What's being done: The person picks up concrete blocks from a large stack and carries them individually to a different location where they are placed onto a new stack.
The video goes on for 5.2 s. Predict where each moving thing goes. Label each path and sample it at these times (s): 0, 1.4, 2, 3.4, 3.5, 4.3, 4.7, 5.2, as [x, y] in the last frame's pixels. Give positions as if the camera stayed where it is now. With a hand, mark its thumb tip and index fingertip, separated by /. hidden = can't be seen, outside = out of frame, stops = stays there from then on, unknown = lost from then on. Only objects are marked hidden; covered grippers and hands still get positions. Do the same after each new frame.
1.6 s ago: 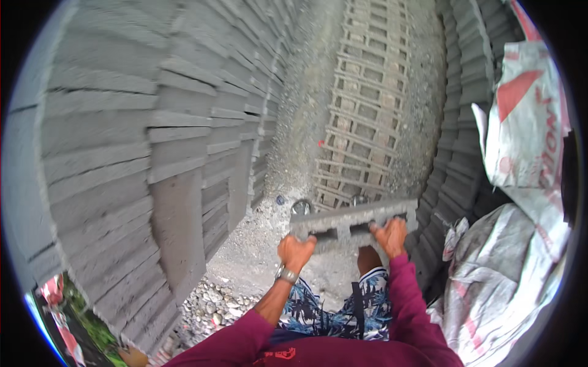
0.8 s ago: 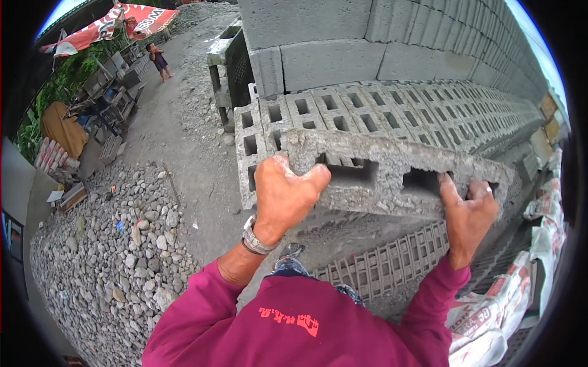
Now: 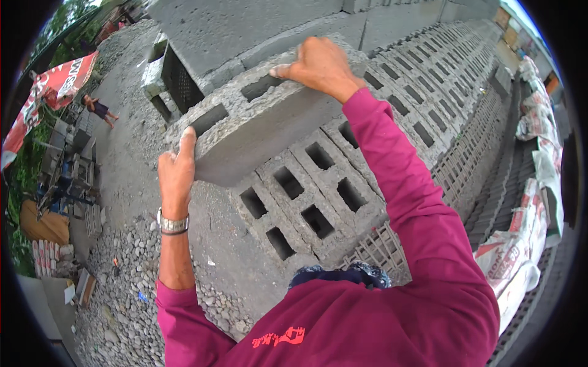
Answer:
gray hollow concrete block: [265, 115] [280, 109] [273, 104] [272, 104] [272, 104] [272, 104] hidden hidden
left hand: [191, 133]/[190, 165] [166, 174]/[168, 155] [153, 177]/[157, 157] [290, 195]/[297, 159] [330, 188]/[333, 170] [388, 278]/[386, 266] [337, 276]/[334, 272] [345, 265]/[340, 261]
right hand: [278, 73]/[313, 75] [274, 67]/[286, 78] [265, 67]/[273, 75] [389, 291]/[389, 296] [366, 331]/[363, 336] [360, 326]/[356, 325] [342, 310]/[337, 308] [330, 300]/[324, 299]

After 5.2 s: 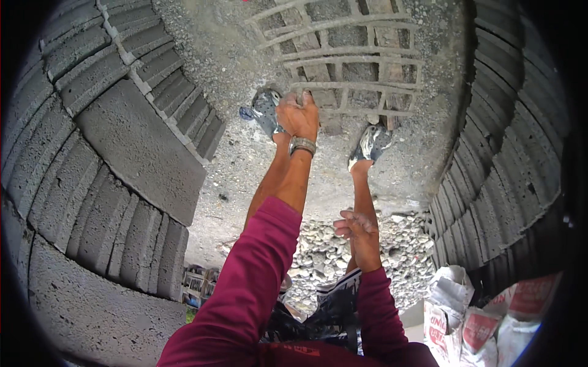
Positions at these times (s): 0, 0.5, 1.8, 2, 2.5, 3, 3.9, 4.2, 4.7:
bundle of ladder-shaped block pallets: [349, 73] [335, 58] [371, 43] [352, 58] [55, 38] [103, 10] [84, 6] [84, 8] [109, 19]
bundle of ladder-shaped block pallets: [326, 11] [326, 11] [326, 11] [326, 11] [326, 11] outside outside outside hidden
left hand: [308, 94]/[295, 98] [289, 63]/[277, 62] [362, 103]/[354, 91] [393, 137]/[367, 99] [61, 85]/[75, 81] [99, 33]/[106, 38] [82, 26]/[90, 26] [81, 29]/[91, 30] [119, 50]/[128, 62]
right hand: [351, 217]/[343, 215] [340, 213]/[333, 211] [361, 236]/[350, 228] [436, 253]/[411, 225] outside outside outside outside unknown

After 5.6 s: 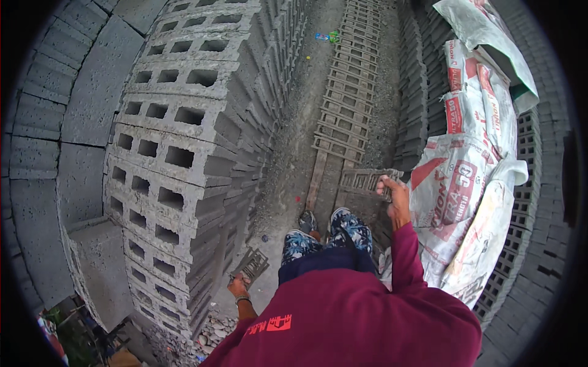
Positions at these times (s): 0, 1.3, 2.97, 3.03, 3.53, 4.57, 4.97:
bundle of ladder-shaped block pallets: [250, 267] [251, 277] [292, 170] [285, 186] [262, 241] [331, 139] [354, 113]
bundle of ladder-shaped block pallets: [369, 182] [392, 65] [323, 128] [338, 121] [389, 45] [337, 139] [360, 118]
left hand: [239, 273]/[240, 275] [237, 288]/[237, 289] [281, 186]/[282, 188] [272, 210]/[273, 211] [267, 233]/[265, 235] [321, 162]/[326, 164] [359, 133]/[358, 133]
right hand: [385, 177]/[384, 177] [394, 57]/[399, 61] [339, 131]/[341, 131] [348, 110]/[351, 112] [369, 67]/[374, 66] [328, 171]/[330, 163] [351, 142]/[348, 148]

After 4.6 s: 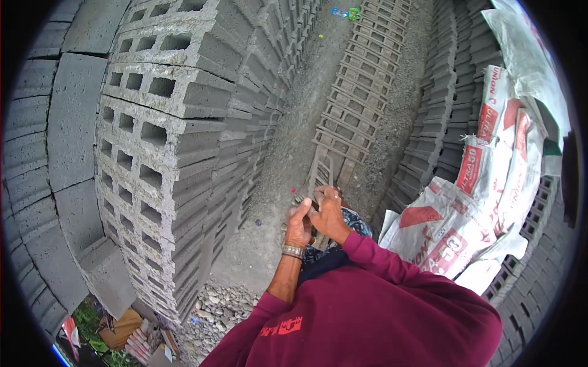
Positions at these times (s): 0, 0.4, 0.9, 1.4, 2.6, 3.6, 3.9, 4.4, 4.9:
bundle of ladder-shaped block pallets: [312, 183] [322, 205] [320, 242] [198, 248] [138, 251] hidden hidden hidden hidden
bundle of ladder-shaped block pallets: [323, 177] [334, 202] [323, 245] [203, 254] [139, 253] hidden hidden hidden hidden
bundle of ladder-shaped block pallets: [345, 136] [345, 136] [345, 136] [345, 136] [345, 136] [345, 136] [344, 135] [348, 122] [350, 113]
left hand: [301, 201]/[307, 201] [331, 213]/[335, 201] [340, 271]/[330, 265] [227, 311]/[230, 266] [252, 236]/[250, 230] [319, 143]/[312, 142] [324, 133]/[319, 129] [330, 116]/[325, 113] [335, 97]/[328, 95]
right hand: [307, 209]/[313, 198] [342, 176]/[339, 177] [332, 197]/[330, 200] [217, 150]/[216, 139] [198, 240]/[196, 229] [342, 158]/[341, 159] [332, 153]/[333, 156] [335, 150]/[334, 152] [337, 146]/[337, 148]

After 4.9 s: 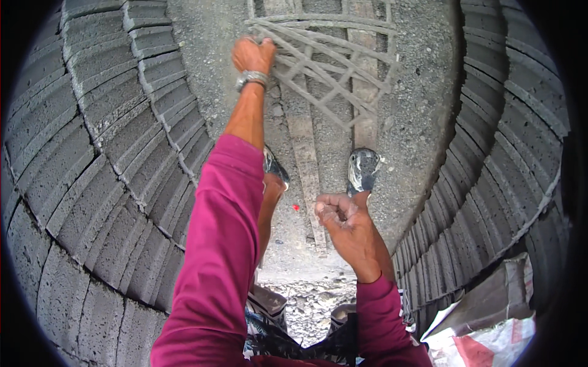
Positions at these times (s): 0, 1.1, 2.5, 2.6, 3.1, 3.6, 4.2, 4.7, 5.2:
bundle of ladder-shaped block pallets: [322, 69] hidden outside outside outside hidden [85, 327] [181, 366] hidden
bundle of ladder-shaped block pallets: [327, 17] [327, 17] outside outside outside outside hidden hidden hidden
left hand: [270, 42]/[256, 45] [149, 42]/[174, 36] [124, 27]/[140, 31] [123, 26]/[139, 30] [129, 17]/[143, 22] [94, 100]/[100, 107] [117, 267]/[122, 267] [204, 358]/[206, 358] [87, 308]/[92, 309]
right hand: [320, 208]/[322, 201] [364, 144]/[359, 144] outside outside outside unknown

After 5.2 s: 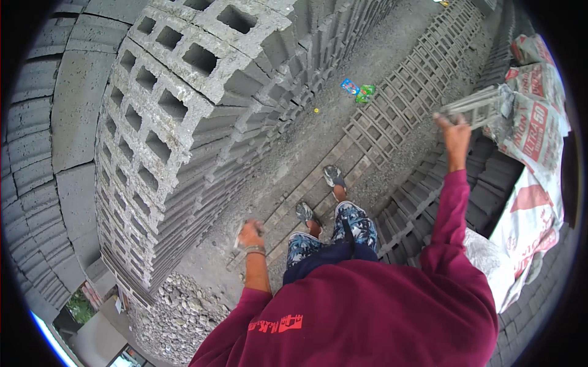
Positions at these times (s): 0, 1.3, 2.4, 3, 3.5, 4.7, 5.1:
bundle of ladder-shaped block pallets: [248, 234] [284, 187] [277, 197] [330, 187] [338, 189] [233, 259] [221, 258]
bundle of ladder-shaped block pallets: [473, 108] [330, 163] [333, 168] [345, 178] [349, 189] [235, 261] [224, 259]
left hand: [252, 218]/[252, 219] [286, 183]/[284, 184] [290, 192]/[290, 192] [326, 193]/[327, 194] [343, 199]/[343, 196] [215, 329]/[218, 299] [170, 314]/[170, 299]
right hand: [436, 121]/[442, 121] [337, 193]/[340, 186] [327, 202]/[330, 192] [331, 196]/[339, 191] [350, 182]/[348, 181] [264, 232]/[263, 230] [266, 230]/[266, 225]

